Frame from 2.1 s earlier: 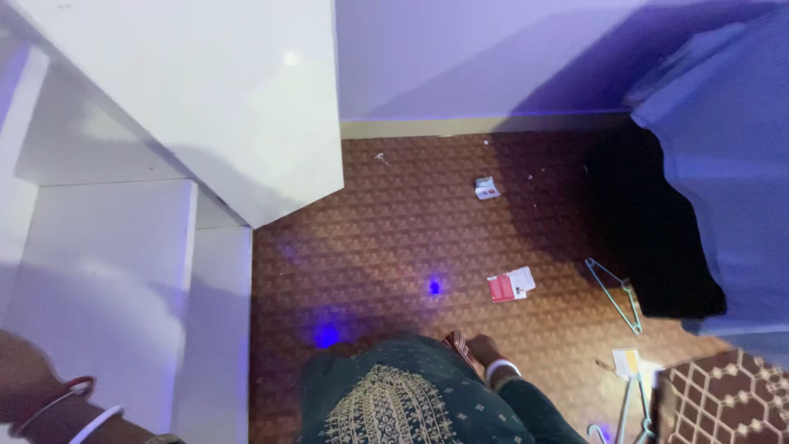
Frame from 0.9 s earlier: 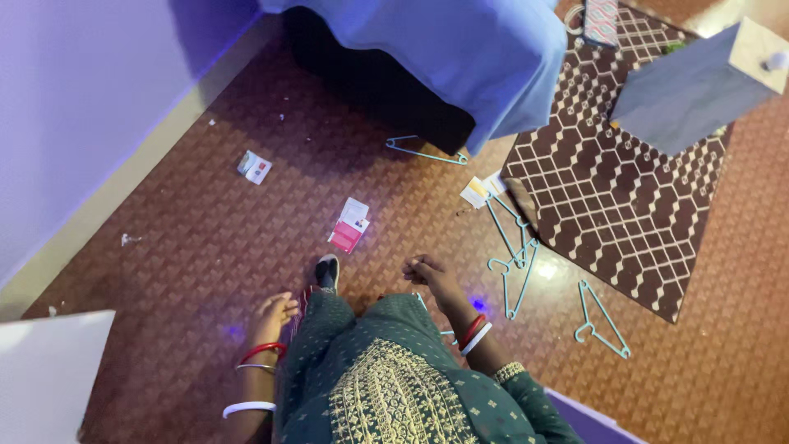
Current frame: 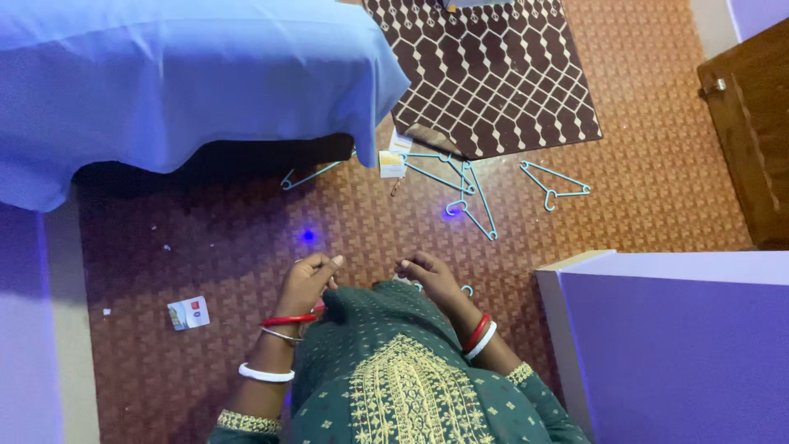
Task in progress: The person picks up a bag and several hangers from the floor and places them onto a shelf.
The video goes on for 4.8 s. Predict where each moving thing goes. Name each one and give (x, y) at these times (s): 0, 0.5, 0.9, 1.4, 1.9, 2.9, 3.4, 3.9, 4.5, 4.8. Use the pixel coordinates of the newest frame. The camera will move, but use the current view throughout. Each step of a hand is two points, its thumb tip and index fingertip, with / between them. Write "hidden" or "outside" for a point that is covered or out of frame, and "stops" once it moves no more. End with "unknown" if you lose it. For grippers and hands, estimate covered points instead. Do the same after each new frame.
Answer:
left hand: (340, 261)/(338, 276) (457, 310)/(548, 309) (534, 202)/(625, 196) (475, 51)/(499, 53) outside outside outside outside outside outside
right hand: (406, 264)/(400, 263) (463, 206)/(456, 208) (516, 180)/(507, 182) (499, 124)/(491, 128) outside outside outside outside outside outside

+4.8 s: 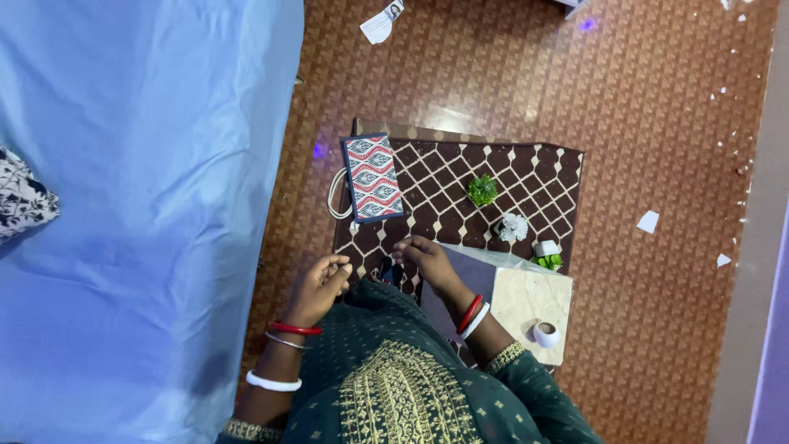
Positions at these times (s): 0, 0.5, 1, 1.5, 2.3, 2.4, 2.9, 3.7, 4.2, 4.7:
red, white and navy patterned bag: (374, 178) (374, 178) (374, 178) (374, 178) (369, 180) (368, 177) (408, 183) (368, 205) (405, 351) outside
left hand: (347, 269)/(347, 262) (348, 225)/(351, 231) (317, 201)/(320, 208) (342, 237)/(345, 242) (349, 236)/(351, 240) (346, 242)/(347, 244) (337, 234)/(338, 238) (355, 179)/(391, 168) (342, 352)/(396, 365) outside
right hand: (404, 245)/(397, 247) (407, 198)/(403, 202) (382, 213)/(384, 220) (376, 206)/(379, 210) (383, 219)/(387, 218) (379, 221)/(383, 218) (413, 224)/(414, 218) (357, 261)/(374, 260) (334, 357)/(376, 369) outside

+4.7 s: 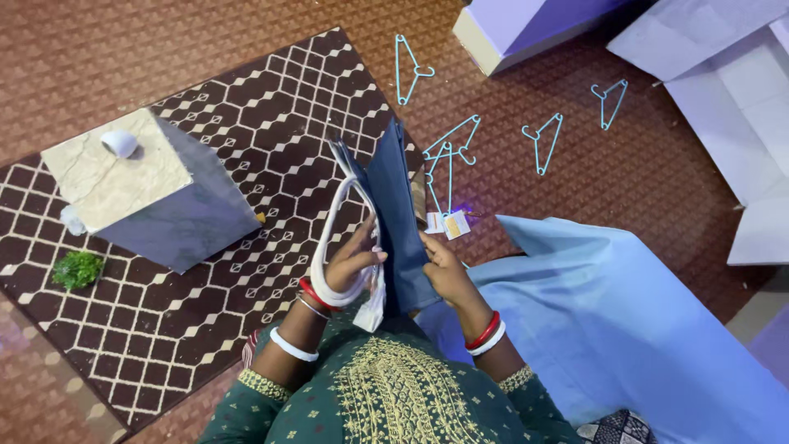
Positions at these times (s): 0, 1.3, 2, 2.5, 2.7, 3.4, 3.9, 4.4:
red, white and navy patterned bag: (388, 222) (481, 95) (597, 80) (663, 98) (688, 94) outside outside outside
left hand: (375, 258)/(377, 211) (443, 105)/(464, 91) (515, 46)/(527, 37) (595, 54)/(607, 53) (638, 58)/(650, 58) (740, 92)/(733, 106) (766, 104)/(764, 115) outside
right hand: (422, 271)/(411, 230) (493, 157)/(507, 131) (646, 184)/(649, 170) (699, 197)/(707, 188) (719, 168)/(728, 161) outside (783, 120)/outside outside

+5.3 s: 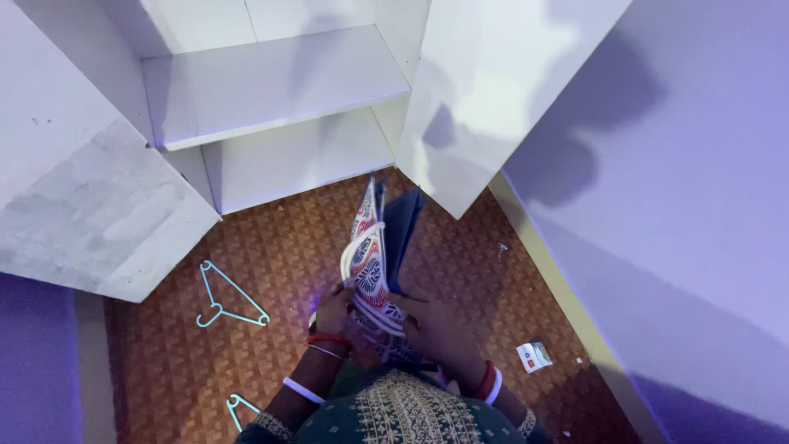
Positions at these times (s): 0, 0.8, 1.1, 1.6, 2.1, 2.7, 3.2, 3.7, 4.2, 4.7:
red, white and navy patterned bag: (382, 265) (217, 119) (198, 59) outside outside outside outside outside outside outside
left hand: (351, 287)/(354, 278) (252, 166)/(249, 160) (207, 126)/(213, 113) outside outside outside outside (210, 78)/(188, 70) (250, 191)/(241, 196) (271, 261)/(255, 270)
right hand: (407, 321)/(386, 293) (252, 191)/(234, 173) (276, 92)/(275, 50) outside outside outside outside outside (245, 2)/outside (291, 206)/(276, 206)

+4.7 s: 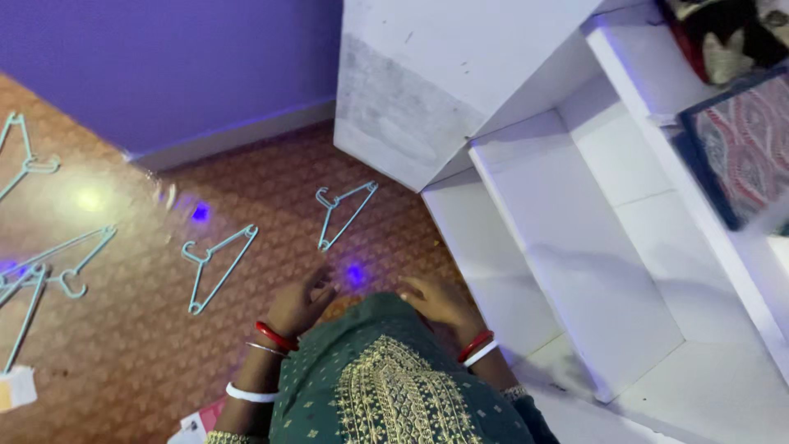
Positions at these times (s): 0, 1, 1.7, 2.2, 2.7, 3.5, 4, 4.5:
light blue plastic hanger: (15, 158) (15, 158) (15, 158) (15, 158) (15, 158) (15, 158) (15, 158) (32, 159)
left hand: (335, 290)/(329, 270) (107, 392)/(99, 387) outside outside outside outside (23, 218)/(29, 223) (19, 226)/(23, 233)
right hand: (406, 294)/(406, 276) (154, 331)/(137, 322) (42, 224)/(34, 220) outside outside outside/(12, 135) (71, 175)/(79, 173) (98, 173)/(100, 171)

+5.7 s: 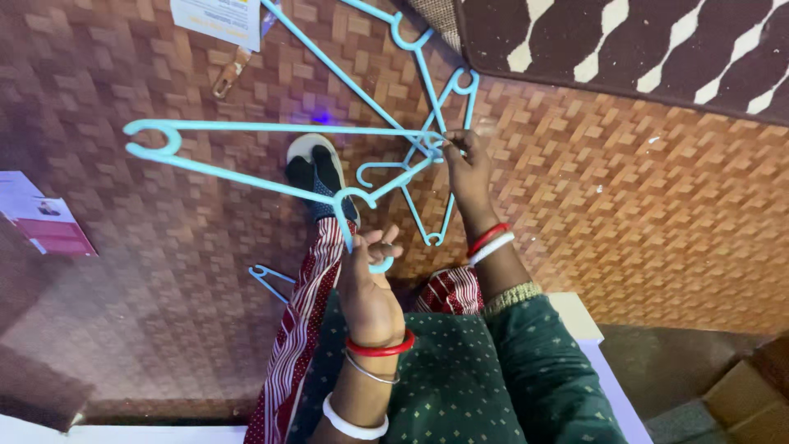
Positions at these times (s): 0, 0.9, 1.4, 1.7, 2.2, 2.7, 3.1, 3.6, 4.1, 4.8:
light blue plastic hanger: (308, 158) (295, 180) outside outside outside outside outside hidden outside outside
light blue plastic hanger: (376, 64) (417, 165) (454, 419) outside hidden hidden outside outside outside outside
left hand: (357, 243)/(374, 235) (311, 230)/(339, 224) (267, 419)/(300, 428) outside outside outside outside outside outside outside
right hand: (446, 145)/(447, 138) (473, 251)/(468, 241) outside outside outside unknown

